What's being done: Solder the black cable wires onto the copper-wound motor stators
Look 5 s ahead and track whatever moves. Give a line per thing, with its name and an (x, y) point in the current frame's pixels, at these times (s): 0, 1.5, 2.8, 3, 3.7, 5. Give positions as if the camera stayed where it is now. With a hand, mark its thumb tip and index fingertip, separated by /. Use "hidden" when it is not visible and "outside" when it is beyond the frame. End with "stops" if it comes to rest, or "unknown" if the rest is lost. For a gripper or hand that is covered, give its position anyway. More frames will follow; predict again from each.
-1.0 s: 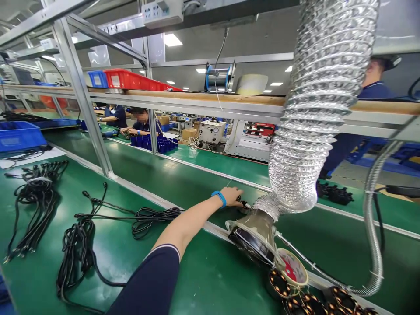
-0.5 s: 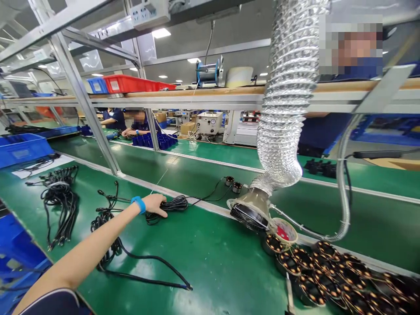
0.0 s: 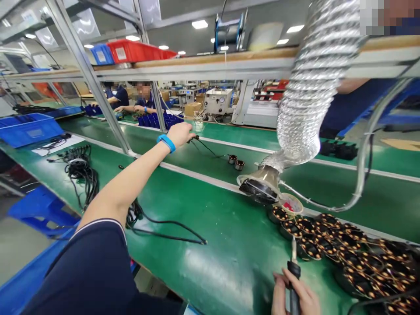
soldering iron: hidden (270, 264) (267, 256) (268, 258) (267, 260) (258, 235)
bundled black cable: (187, 137) (146, 142) stops
bundled black cable: (135, 214) (148, 222) (148, 222) (148, 222) (152, 223) (140, 217)
copper-wound stator: hidden (261, 259) (255, 252) (255, 252) (255, 253) (234, 236)
left hand: (194, 142)/(189, 142) (235, 244)/(233, 253) (250, 236)/(245, 243) (246, 247)/(237, 252) (249, 254)/(243, 261) (235, 230)/(230, 237)

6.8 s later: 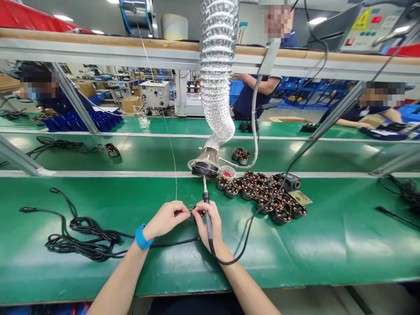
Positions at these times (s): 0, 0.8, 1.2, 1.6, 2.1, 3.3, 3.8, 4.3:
soldering iron: (207, 210) (218, 217) (218, 223) (218, 220) (219, 221) (198, 212) (221, 220) (219, 222)
left hand: (190, 214)/(188, 220) (185, 205)/(186, 209) (185, 204)/(185, 209) (185, 204)/(185, 208) (185, 204)/(185, 209) (187, 206)/(185, 212) stops
right hand: (197, 212)/(196, 208) (209, 209)/(205, 202) (206, 214)/(198, 213) (208, 213)/(200, 212) (208, 213)/(201, 211) (193, 209)/(187, 200) (209, 211)/(204, 210) (206, 214)/(199, 216)

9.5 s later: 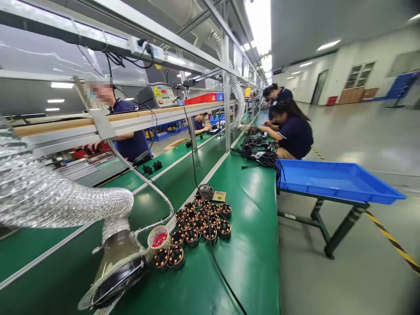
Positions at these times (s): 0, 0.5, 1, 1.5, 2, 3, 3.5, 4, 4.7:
soldering iron: hidden hidden (262, 310) (293, 311) outside outside outside outside outside
cluster of copper-wound stators: hidden hidden outside (193, 287) (186, 287) stops
thin silver solder wire: hidden hidden (18, 272) (18, 272) outside hidden hidden hidden outside

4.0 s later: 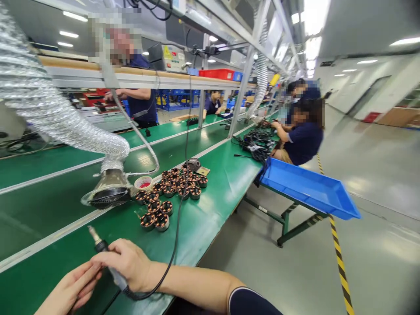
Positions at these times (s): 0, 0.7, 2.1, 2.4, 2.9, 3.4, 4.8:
soldering iron: (112, 265) (143, 256) (143, 258) (144, 257) (146, 256) (146, 255) (157, 233)
right hand: (103, 271)/(95, 258) (130, 254)/(122, 257) (132, 258)/(124, 261) (133, 258)/(124, 261) (134, 256)/(126, 258) (135, 256)/(127, 257) (155, 232)/(145, 223)

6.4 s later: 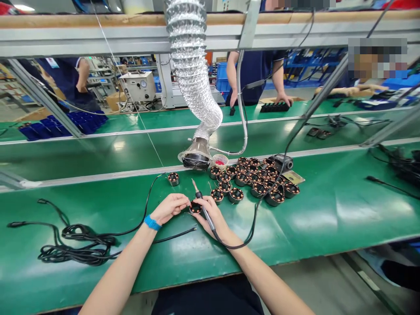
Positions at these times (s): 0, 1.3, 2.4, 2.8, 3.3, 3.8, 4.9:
soldering iron: (205, 211) (204, 209) (183, 213) (193, 207) (199, 206) (211, 211) (214, 210)
copper-wound stator: (196, 207) (194, 205) (176, 210) (186, 205) (188, 203) stops
thin silver solder wire: (151, 143) (151, 143) (151, 143) (151, 143) (143, 147) stops
left hand: (190, 199)/(189, 206) (181, 212)/(182, 209) (180, 209)/(184, 211) (180, 209)/(182, 213) (179, 201)/(179, 207) stops
right hand: (197, 213)/(194, 201) (196, 210)/(193, 199) (175, 212)/(170, 201) (183, 206)/(179, 197) (190, 201)/(188, 195) (197, 205)/(192, 208) (201, 204)/(196, 205)

